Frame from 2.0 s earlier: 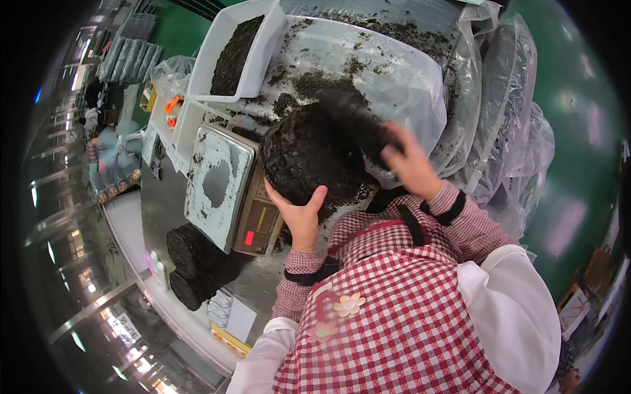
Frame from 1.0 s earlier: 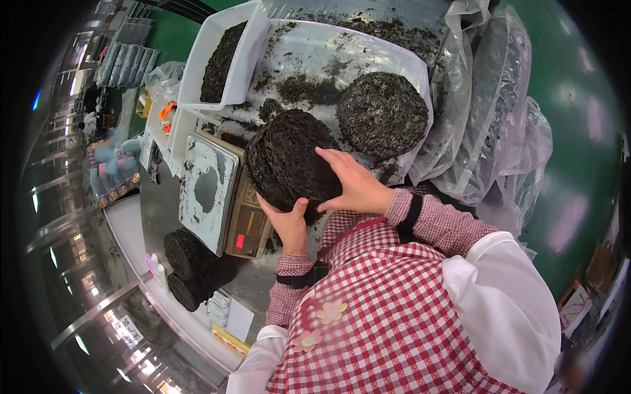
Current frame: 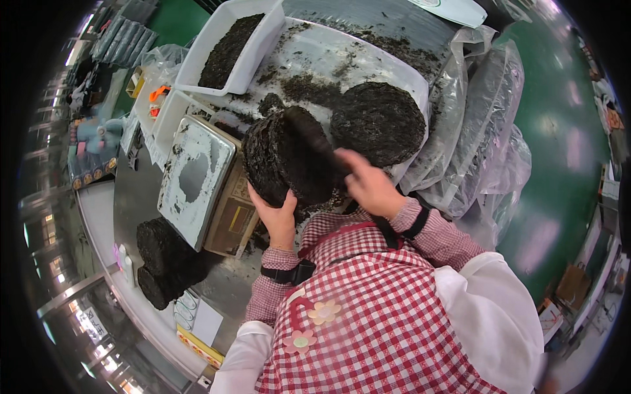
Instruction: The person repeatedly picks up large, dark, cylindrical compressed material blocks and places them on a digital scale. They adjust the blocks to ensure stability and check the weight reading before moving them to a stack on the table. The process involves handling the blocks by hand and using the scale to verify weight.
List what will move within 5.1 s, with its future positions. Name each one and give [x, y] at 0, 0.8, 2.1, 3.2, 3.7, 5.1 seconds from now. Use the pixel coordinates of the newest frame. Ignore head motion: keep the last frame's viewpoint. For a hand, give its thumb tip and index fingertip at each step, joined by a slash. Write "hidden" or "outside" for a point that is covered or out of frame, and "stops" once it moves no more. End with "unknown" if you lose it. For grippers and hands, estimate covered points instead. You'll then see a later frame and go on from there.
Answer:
stack of dried seaweed discs: [276, 163] [273, 166] [283, 170] [281, 175] [269, 170] [285, 179]
dried seaweed disc: hidden hidden hidden [288, 171] [375, 108] hidden
left hand: [290, 190]/[252, 177] [249, 208]/[234, 190] [302, 217]/[264, 178] [271, 226]/[265, 184] [229, 231]/[246, 188] [296, 225]/[263, 186]
right hand: [354, 177]/[351, 146] [385, 163]/[393, 127] [319, 222]/[306, 176] [317, 230]/[296, 185] [379, 163]/[382, 124] [313, 237]/[300, 183]

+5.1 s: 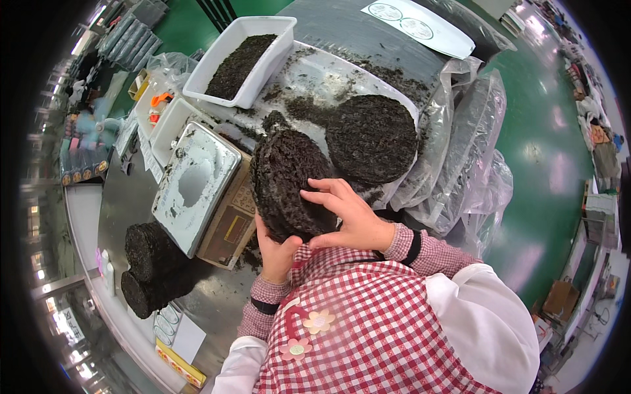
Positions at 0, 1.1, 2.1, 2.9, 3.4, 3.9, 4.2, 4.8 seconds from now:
stack of dried seaweed discs: [293, 185] [274, 186] [286, 184] [362, 143] [328, 139] [339, 137] [347, 145] [198, 193]
left hand: [300, 230]/[268, 193] [255, 223]/[260, 201] [275, 234]/[271, 197] [375, 206]/[370, 156] [273, 163]/[283, 148] [285, 172]/[292, 153] [349, 189]/[304, 156] [217, 245]/[172, 223]
right hand: [316, 242]/[307, 189] [384, 155]/[413, 127] [313, 236]/[303, 189] [424, 132]/[406, 138] [402, 128]/[373, 130] [401, 134]/[387, 120] [387, 159]/[391, 122] [253, 141]/[227, 160]

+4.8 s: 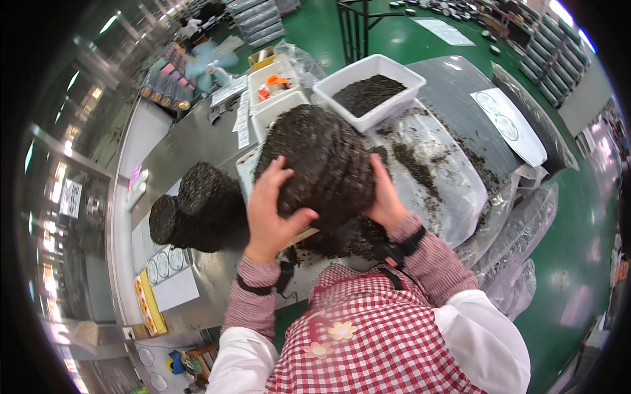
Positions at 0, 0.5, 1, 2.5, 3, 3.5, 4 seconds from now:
stack of dried seaweed discs: [317, 165] [255, 169] [257, 164] stops
clear plastic bag: [513, 291] hidden hidden [494, 301] stops
left hand: [320, 210]/[292, 171] [201, 194]/[211, 176] [216, 172]/[226, 164] [462, 322]/[460, 319] [482, 304]/[477, 302] stops
right hand: [376, 155]/[346, 158] [321, 148]/[318, 151] [309, 135]/[301, 139] [488, 322]/[490, 318] [518, 271]/[525, 267] [521, 262]/[525, 255] [523, 274]/[528, 266]

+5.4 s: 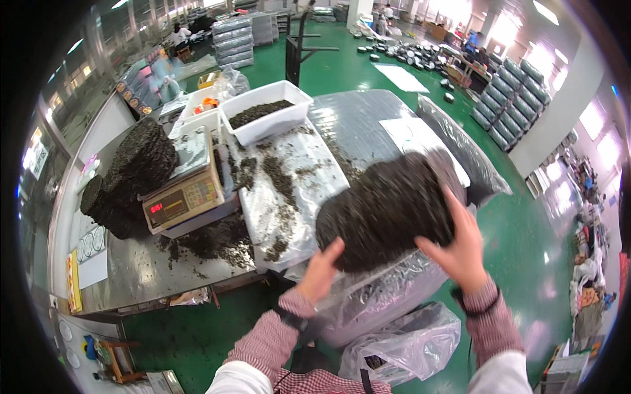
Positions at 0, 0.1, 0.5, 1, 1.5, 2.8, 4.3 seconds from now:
tall stack of dried seaweed discs: [389, 212] [362, 158] [326, 144] [322, 152] stops
short stack of dried seaweed discs: hidden hidden hidden hidden [349, 352] [381, 347] [207, 262]
clear plastic bag: [404, 347] [404, 347] [404, 347] [413, 346] [383, 344] [409, 353] [409, 353]
left hand: [342, 240]/[350, 237] [321, 202]/[333, 201] [378, 304]/[383, 307] [369, 375]/[373, 372] [317, 370]/[312, 366] [356, 377]/[345, 324] [183, 292]/[184, 273]
right hand: [426, 244]/[453, 194] [379, 179]/[399, 126] [328, 155]/[344, 117] [394, 380]/[390, 380] [370, 338]/[370, 337] [354, 392]/[398, 361] [231, 277]/[230, 237]

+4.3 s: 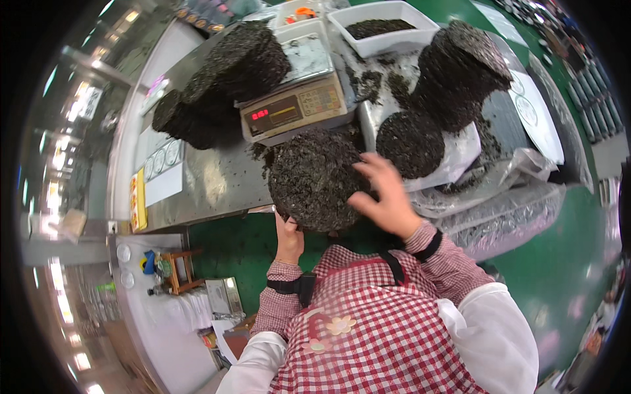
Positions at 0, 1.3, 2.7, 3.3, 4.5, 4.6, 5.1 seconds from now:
short stack of dried seaweed discs: [317, 180] [332, 141] [323, 126] [332, 147] [314, 146] [309, 143] [305, 151]
green string scrap: hidden hidden hidden hidden [342, 117] [337, 99] hidden
left hand: [294, 216]/[290, 193] [311, 169]/[303, 143] [284, 152]/[293, 138] [296, 160]/[298, 145] [274, 175]/[283, 155] [270, 173]/[281, 154] [274, 165]/[287, 150]
right hand: [357, 202]/[364, 158] [315, 182]/[345, 139] [346, 172]/[353, 136] [374, 167]/[408, 140] [368, 107]/[360, 109] [363, 90]/[355, 93] [311, 9]/[315, 7]

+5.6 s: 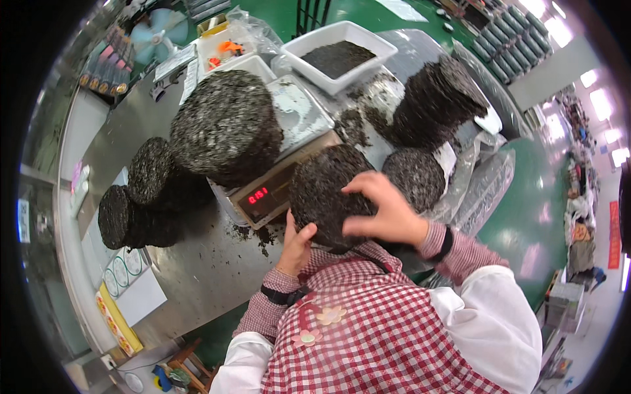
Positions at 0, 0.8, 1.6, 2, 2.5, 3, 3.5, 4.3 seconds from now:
short stack of dried seaweed discs: [333, 195] [340, 195] [346, 198] [333, 198] [359, 201] [340, 199] [367, 196] [370, 193]
dried seaweed disc: hidden hidden [392, 198] [437, 177] [434, 184] hidden hidden hidden
dried seaweed disc: hidden hidden hidden hidden [384, 202] [432, 175] [434, 180] hidden
left hand: [315, 225]/[301, 199] [313, 225]/[311, 205] [355, 234]/[322, 202] [303, 233]/[305, 208] [356, 240]/[317, 204] [315, 235]/[311, 211] [362, 234]/[325, 197] [368, 243]/[335, 194]
right hand: [346, 217]/[348, 182] [428, 209]/[432, 189] [373, 240]/[373, 208] [442, 211]/[447, 193] [369, 250]/[377, 204] [416, 209]/[432, 181] [372, 240]/[382, 199] [374, 254]/[383, 204]

